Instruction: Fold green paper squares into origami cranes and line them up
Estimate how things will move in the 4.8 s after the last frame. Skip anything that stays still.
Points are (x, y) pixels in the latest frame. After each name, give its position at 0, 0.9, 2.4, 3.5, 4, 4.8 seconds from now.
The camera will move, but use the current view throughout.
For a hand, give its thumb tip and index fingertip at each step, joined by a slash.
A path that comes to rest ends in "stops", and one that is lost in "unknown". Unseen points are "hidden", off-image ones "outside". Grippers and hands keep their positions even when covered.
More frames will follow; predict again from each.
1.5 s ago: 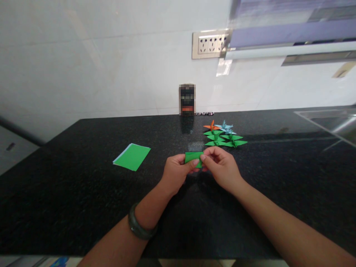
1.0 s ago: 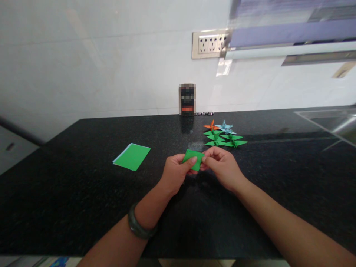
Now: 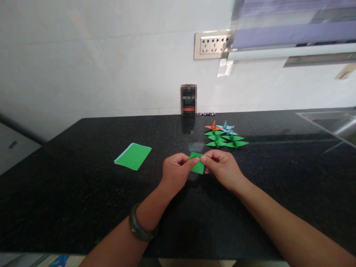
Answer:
left hand: (198, 158)/(191, 168) (190, 149)/(194, 160) (204, 165)/(198, 171) (190, 152)/(192, 158) (192, 151)/(193, 154) (199, 158)/(197, 161)
right hand: (200, 158)/(203, 164) (199, 159)/(203, 166) (206, 153)/(207, 160) (197, 159)/(201, 165) (199, 159)/(198, 158) (199, 159)/(201, 154)

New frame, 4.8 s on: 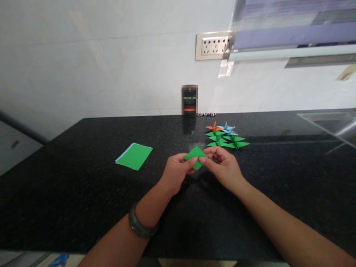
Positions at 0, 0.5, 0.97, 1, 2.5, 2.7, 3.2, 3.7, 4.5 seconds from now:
partly folded green origami paper: (196, 157) (196, 160) (198, 160) (198, 160) (195, 166) (196, 165) (196, 164) (198, 159) (202, 158)
left hand: (200, 158)/(198, 161) (194, 153)/(194, 155) (197, 156)/(199, 156) (197, 156)/(199, 157) (196, 155)/(195, 161) (197, 156)/(196, 160) (200, 158)/(196, 161) (199, 156)/(198, 160) (196, 153)/(201, 163)
right hand: (201, 159)/(202, 154) (202, 159)/(206, 154) (204, 157)/(202, 155) (204, 157)/(201, 154) (200, 158)/(204, 160) (196, 166)/(202, 169) (198, 164)/(201, 170) (199, 160)/(203, 164) (205, 153)/(205, 158)

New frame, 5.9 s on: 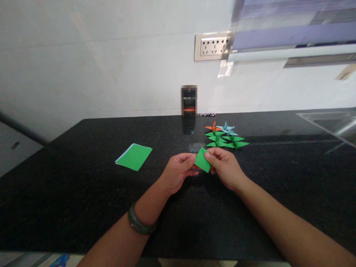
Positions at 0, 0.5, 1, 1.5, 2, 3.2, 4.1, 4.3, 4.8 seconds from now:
left hand: (196, 156)/(201, 158) (199, 158)/(203, 160) (200, 158)/(203, 161) (197, 155)/(197, 158) (199, 158)/(196, 158) (194, 153)/(193, 154) (198, 156)/(197, 157) stops
right hand: (203, 154)/(203, 158) (204, 152)/(205, 158) (200, 158)/(202, 157) (197, 164)/(198, 158) (195, 170)/(196, 162) (199, 163)/(197, 164) (204, 159)/(203, 164) (204, 160)/(203, 165) (200, 161)/(202, 159)

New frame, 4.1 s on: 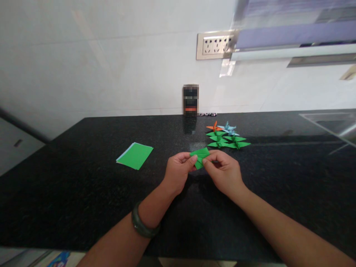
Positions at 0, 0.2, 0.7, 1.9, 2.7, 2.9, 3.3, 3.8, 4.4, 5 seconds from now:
partly folded green origami paper: (199, 157) (199, 157) (198, 157) (197, 158) (195, 160) (197, 164) (198, 162) (194, 166) stops
left hand: (199, 157)/(198, 158) (198, 156)/(197, 159) (196, 155)/(195, 158) (196, 156)/(193, 165) (195, 153)/(196, 157) (198, 156)/(199, 161) (196, 156)/(197, 156) (194, 157)/(195, 155) (197, 157)/(196, 158) (196, 156)/(196, 159)
right hand: (205, 160)/(204, 165) (205, 161)/(204, 165) (201, 162)/(204, 159) (199, 159)/(202, 166) (204, 164)/(199, 157) (202, 161)/(202, 156) (204, 159)/(200, 156) (202, 166)/(192, 166) (203, 166)/(196, 169) (199, 163)/(200, 168)

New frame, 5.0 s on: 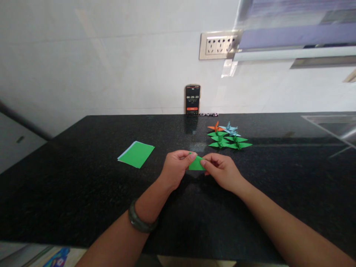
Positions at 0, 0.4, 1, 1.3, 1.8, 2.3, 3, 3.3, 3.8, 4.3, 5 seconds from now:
partly folded green origami paper: (196, 163) (196, 164) (198, 165) (198, 167) (199, 164) (201, 152) (198, 156) stops
left hand: (197, 155)/(197, 157) (194, 151)/(195, 159) (196, 152)/(196, 162) (203, 160)/(198, 164) (199, 155)/(200, 159) (195, 153)/(199, 154) (196, 156)/(201, 155) (200, 158)/(204, 157) (203, 160)/(206, 159) (206, 163)/(207, 156) (204, 163)/(204, 156)
right hand: (201, 162)/(201, 166) (202, 160)/(202, 168) (201, 160)/(201, 168) (202, 160)/(203, 170) (203, 159)/(202, 159) (205, 159)/(201, 158) (204, 164)/(199, 164) (204, 161)/(202, 164) (204, 158)/(206, 164) (205, 157)/(204, 162) (207, 155)/(206, 160)

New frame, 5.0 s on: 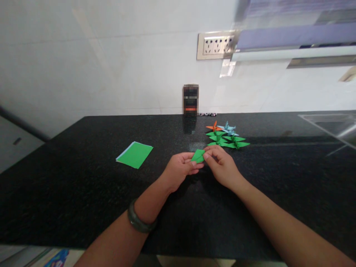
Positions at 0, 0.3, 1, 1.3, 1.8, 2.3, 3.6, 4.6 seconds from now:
partly folded green origami paper: (199, 156) (201, 161) (197, 159) (198, 161) (197, 164) (196, 164) (207, 165) (206, 161)
left hand: (202, 163)/(202, 155) (202, 166)/(200, 155) (197, 154)/(196, 155) (198, 155)/(196, 155) (196, 155)/(196, 158) (195, 153)/(195, 159) (204, 164)/(204, 171) (207, 169)/(201, 172)
right hand: (205, 154)/(204, 160) (201, 161)/(199, 148) (196, 163)/(199, 164) (195, 163)/(196, 164) (194, 166)/(196, 170) (195, 167)/(197, 172) (206, 152)/(208, 158) (204, 155)/(205, 159)

